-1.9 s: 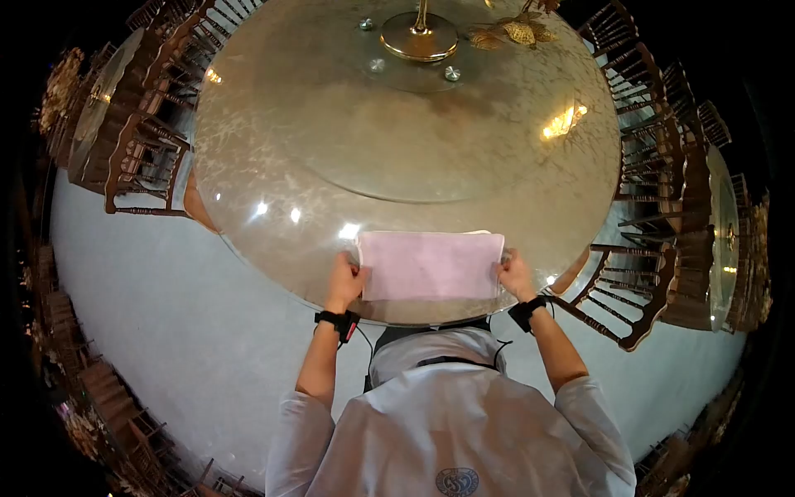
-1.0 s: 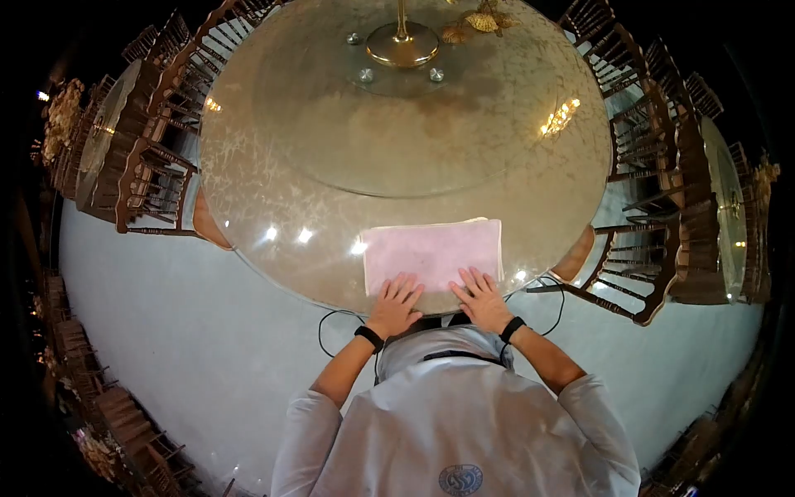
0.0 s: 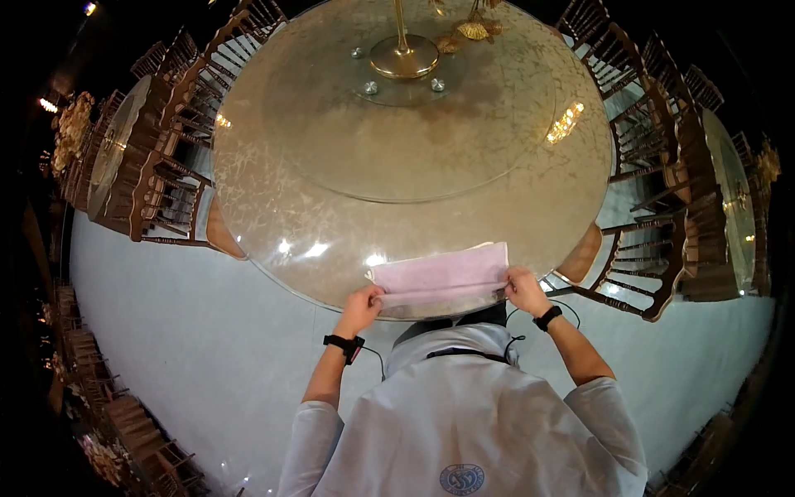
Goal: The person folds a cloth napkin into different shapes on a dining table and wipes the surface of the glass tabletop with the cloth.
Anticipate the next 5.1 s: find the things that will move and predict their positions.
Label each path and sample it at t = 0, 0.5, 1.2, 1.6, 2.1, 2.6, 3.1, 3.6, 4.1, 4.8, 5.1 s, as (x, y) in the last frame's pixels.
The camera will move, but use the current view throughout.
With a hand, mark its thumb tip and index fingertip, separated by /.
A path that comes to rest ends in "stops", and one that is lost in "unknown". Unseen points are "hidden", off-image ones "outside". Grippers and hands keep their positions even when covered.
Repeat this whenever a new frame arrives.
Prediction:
left hand: (379, 302)/(382, 295) (374, 268)/(373, 266) (376, 279)/(373, 265) (379, 274)/(374, 265) (418, 293)/(418, 267) (415, 297)/(420, 278) (398, 298)/(399, 287) (398, 309)/(402, 300) (396, 285)/(395, 281) (413, 283)/(415, 274) (409, 280)/(412, 268)
right hand: (510, 286)/(505, 278) (504, 247)/(501, 242) (503, 242)/(501, 241) (499, 244)/(506, 240) (469, 282)/(465, 257) (481, 284)/(475, 263) (482, 275)/(479, 265) (495, 289)/(487, 281) (498, 274)/(493, 267) (488, 267)/(489, 255) (469, 271)/(480, 259)

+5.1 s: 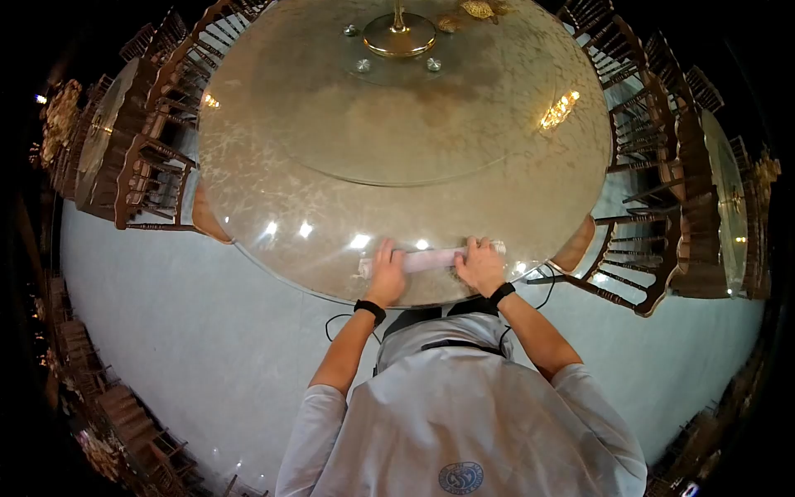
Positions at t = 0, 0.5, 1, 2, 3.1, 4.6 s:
pink cloth napkin: (431, 260) (429, 258) (438, 265) (437, 267) (440, 282) (440, 284)
left hand: (400, 267)/(403, 254) (394, 269)/(391, 252) (375, 283)/(372, 272) (412, 294)/(410, 264) (393, 305)/(390, 305) (416, 290)/(410, 263)
right hand: (462, 259)/(474, 246) (463, 257)/(478, 244) (504, 259)/(508, 248) (481, 284)/(473, 266) (496, 295)/(494, 288) (473, 287)/(472, 257)

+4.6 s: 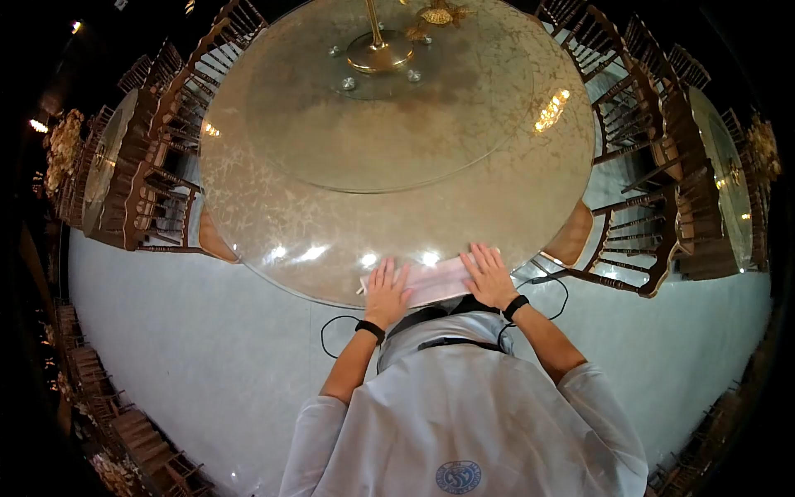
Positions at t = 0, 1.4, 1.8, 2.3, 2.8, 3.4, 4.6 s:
left hand: (412, 290)/(405, 264) (370, 274)/(359, 264) (425, 294)/(420, 265) (428, 304)/(422, 271) (427, 304)/(422, 270) (442, 295)/(431, 260) (437, 284)/(443, 260)
right hand: (468, 282)/(464, 253) (487, 254)/(495, 249) (460, 289)/(457, 256) unknown

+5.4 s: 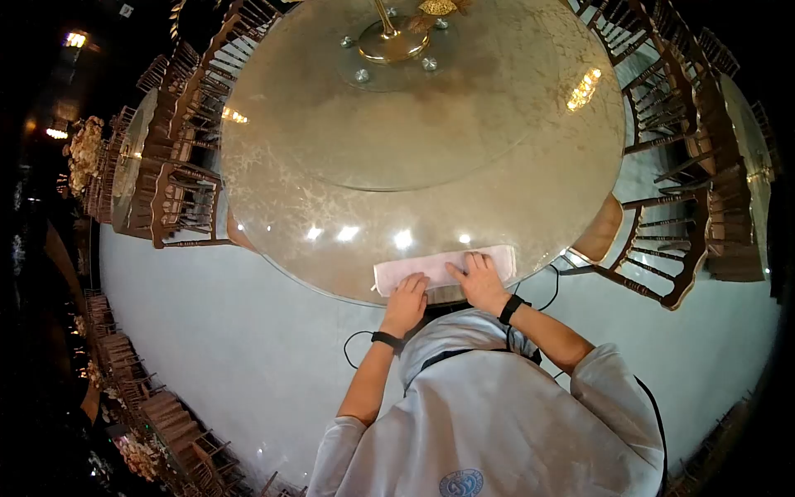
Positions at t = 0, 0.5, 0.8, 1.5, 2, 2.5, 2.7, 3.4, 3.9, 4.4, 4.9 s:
right hand: (467, 283)/(452, 262) (458, 282)/(451, 260) (457, 278)/(452, 257) (457, 285)/(449, 265) (459, 286)/(452, 264) (456, 285)/(450, 264) (458, 285)/(449, 266) (467, 285)/(451, 267) (466, 284)/(451, 267) (475, 274)/(469, 260) (501, 257)/(504, 246)

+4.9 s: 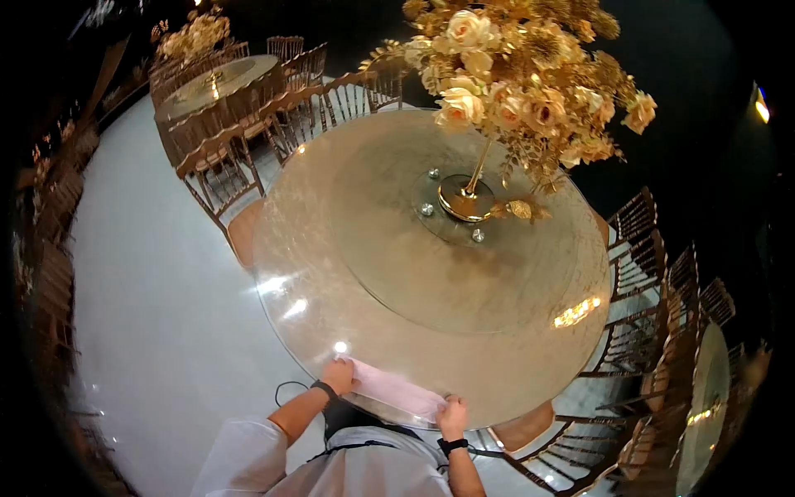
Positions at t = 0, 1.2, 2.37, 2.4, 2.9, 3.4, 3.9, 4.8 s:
pink cloth napkin: (396, 389) (410, 345) (419, 323) (419, 323) (420, 317) (418, 321) (421, 315) (401, 301)
left hand: (359, 384)/(346, 367) (381, 340)/(374, 330) (402, 333)/(386, 309) (401, 332)/(387, 308) (406, 325)/(393, 301) (406, 342)/(397, 317) (412, 334)/(402, 314) (377, 312)/(377, 291)
right hand: (440, 406)/(447, 399) (419, 367)/(432, 347) (416, 347)/(431, 332) (416, 346)/(431, 332) (417, 340)/(433, 323) (413, 349)/(428, 334) (416, 345)/(429, 329) (386, 326)/(400, 322)

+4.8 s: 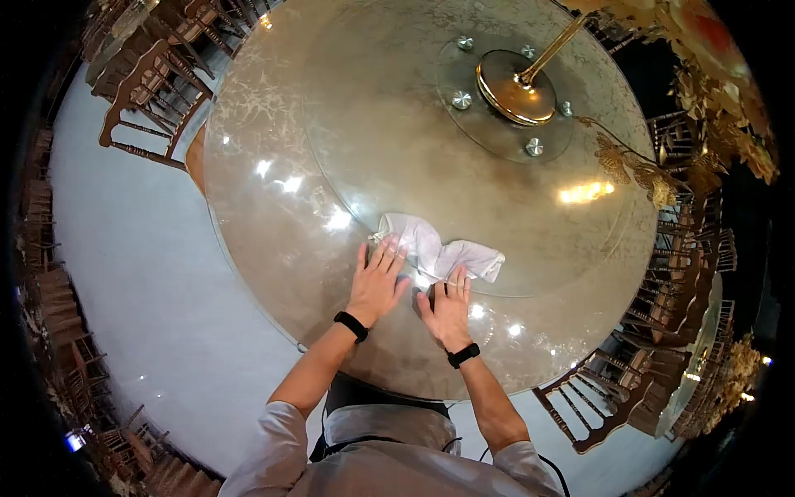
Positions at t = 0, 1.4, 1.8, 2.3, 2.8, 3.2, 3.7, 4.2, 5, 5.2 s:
pink cloth napkin: (439, 257) (420, 255) (486, 289) (502, 287) (426, 271) (390, 264) (487, 283) (486, 278) (442, 256) (327, 231)
left hand: (406, 280)/(403, 248) (407, 287)/(397, 246) (472, 331)/(469, 293) (467, 319)/(472, 292) (405, 291)/(399, 260) (366, 273)/(356, 241) (472, 321)/(467, 294) (446, 294)/(437, 275) (364, 242)/(361, 245) (248, 238)/(253, 241)
right hand: (420, 296)/(437, 283) (403, 304)/(423, 278) (489, 323)/(505, 306) (497, 305)/(517, 296) (425, 302)/(437, 287) (399, 308)/(406, 284) (488, 340)/(500, 321) (468, 327)/(496, 299) (433, 314)/(435, 283) (409, 325)/(405, 308)

